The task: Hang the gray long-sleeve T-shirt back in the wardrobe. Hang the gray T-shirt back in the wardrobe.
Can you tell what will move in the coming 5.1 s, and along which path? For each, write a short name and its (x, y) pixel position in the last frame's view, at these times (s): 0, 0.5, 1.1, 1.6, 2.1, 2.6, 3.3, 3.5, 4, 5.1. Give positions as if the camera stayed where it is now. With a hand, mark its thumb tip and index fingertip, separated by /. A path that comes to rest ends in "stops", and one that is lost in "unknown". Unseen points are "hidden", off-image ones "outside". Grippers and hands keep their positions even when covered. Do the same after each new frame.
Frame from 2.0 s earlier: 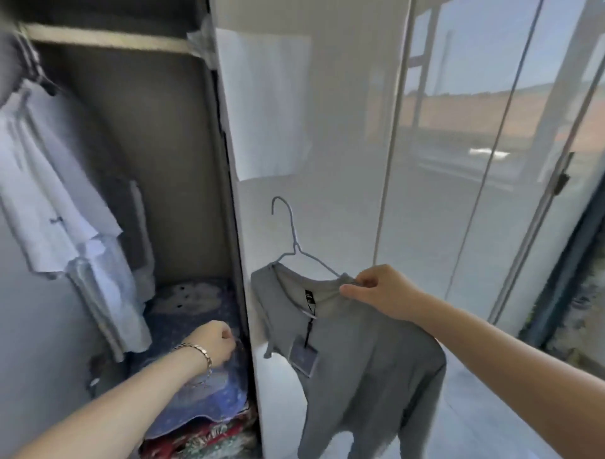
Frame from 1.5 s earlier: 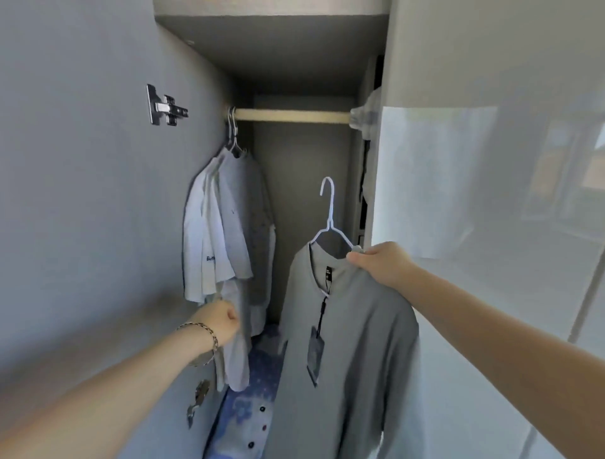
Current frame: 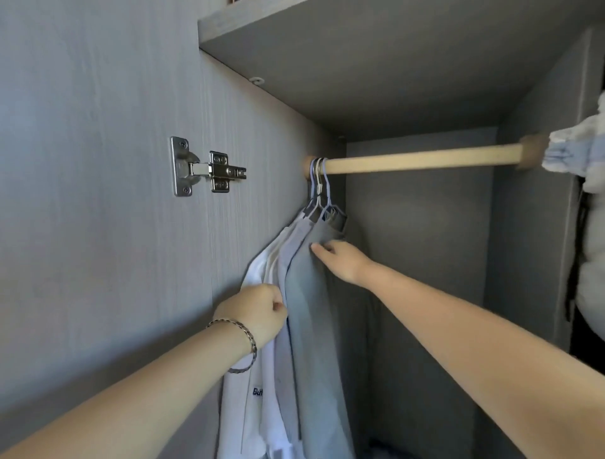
gray long-sleeve T-shirt on a blue hanger: (317, 341) outside stops
left hand: (276, 303)/(278, 317) outside unknown
right hand: (309, 244)/(320, 265) outside unknown

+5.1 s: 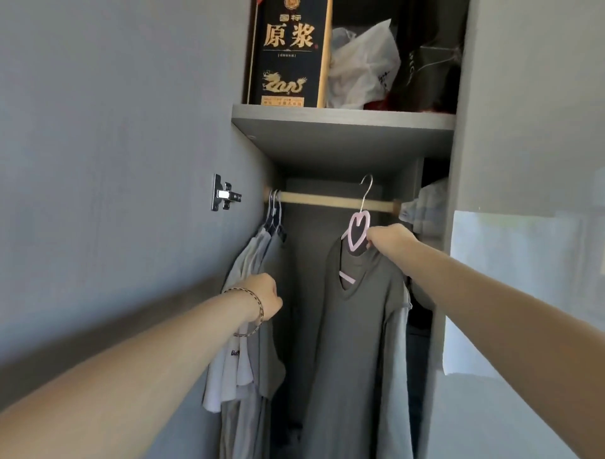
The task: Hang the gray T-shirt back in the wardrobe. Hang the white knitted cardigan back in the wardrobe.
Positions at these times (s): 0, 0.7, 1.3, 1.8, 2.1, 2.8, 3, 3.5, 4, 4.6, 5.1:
gray T-shirt on a pink hanger: (357, 345) (298, 303) (273, 314) stops
left hand: (273, 298)/(274, 311) (248, 277)/(252, 284) (268, 332)/(267, 342) outside unknown
right hand: (370, 236)/(370, 244) (292, 235)/(295, 229) (305, 323)/(302, 336) outside unknown

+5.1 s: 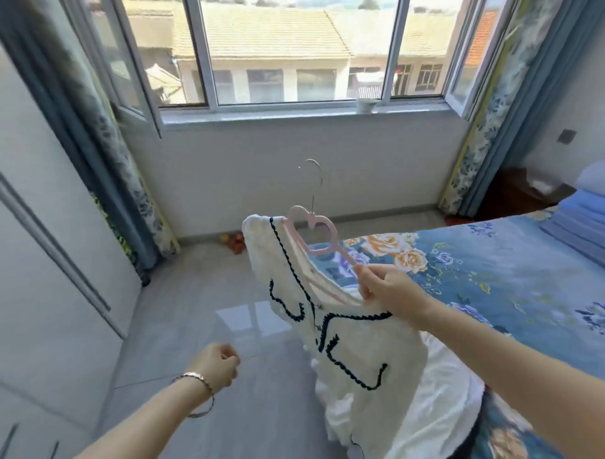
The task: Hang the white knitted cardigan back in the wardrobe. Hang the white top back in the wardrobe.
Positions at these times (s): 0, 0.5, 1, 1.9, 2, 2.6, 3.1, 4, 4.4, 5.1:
white knitted cardigan with black trim: (340, 345) outside hidden hidden hidden hidden hidden hidden hidden hidden
left hand: (230, 361)/(237, 369) outside unknown
right hand: (353, 264)/(365, 292) outside unknown

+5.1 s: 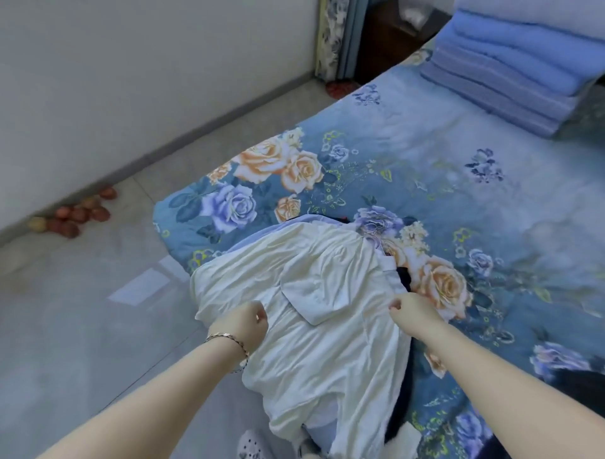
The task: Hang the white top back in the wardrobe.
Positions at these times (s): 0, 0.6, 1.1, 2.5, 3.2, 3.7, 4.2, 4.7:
white hooded top: (312, 322) (317, 316) (316, 301) hidden hidden hidden hidden hidden
left hand: (257, 313)/(267, 317) (290, 270)/(298, 272) (277, 275)/(286, 275) unknown
right hand: (396, 309)/(399, 315) (367, 264)/(376, 264) (357, 260)/(366, 270) unknown

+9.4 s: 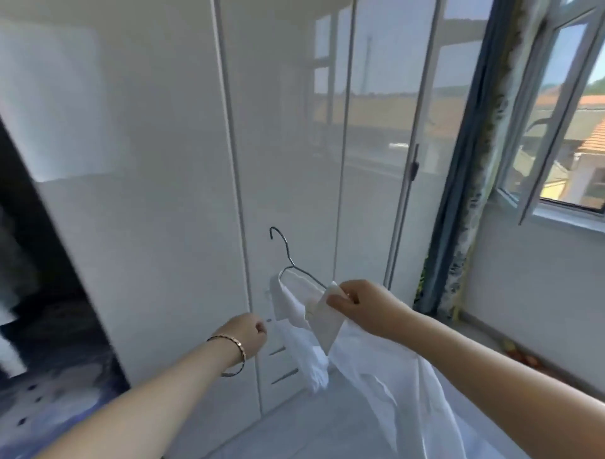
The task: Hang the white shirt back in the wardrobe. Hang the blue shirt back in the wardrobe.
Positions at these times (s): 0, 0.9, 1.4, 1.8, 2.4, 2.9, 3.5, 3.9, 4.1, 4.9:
white collared shirt: (383, 379) outside outside outside outside hidden hidden hidden hidden hidden
left hand: (259, 330)/(264, 339) outside outside outside outside (283, 397)/(286, 405) outside outside outside outside
right hand: (327, 296)/(351, 310) outside outside outside (15, 257)/(17, 269) (338, 442)/(345, 453) outside outside outside outside

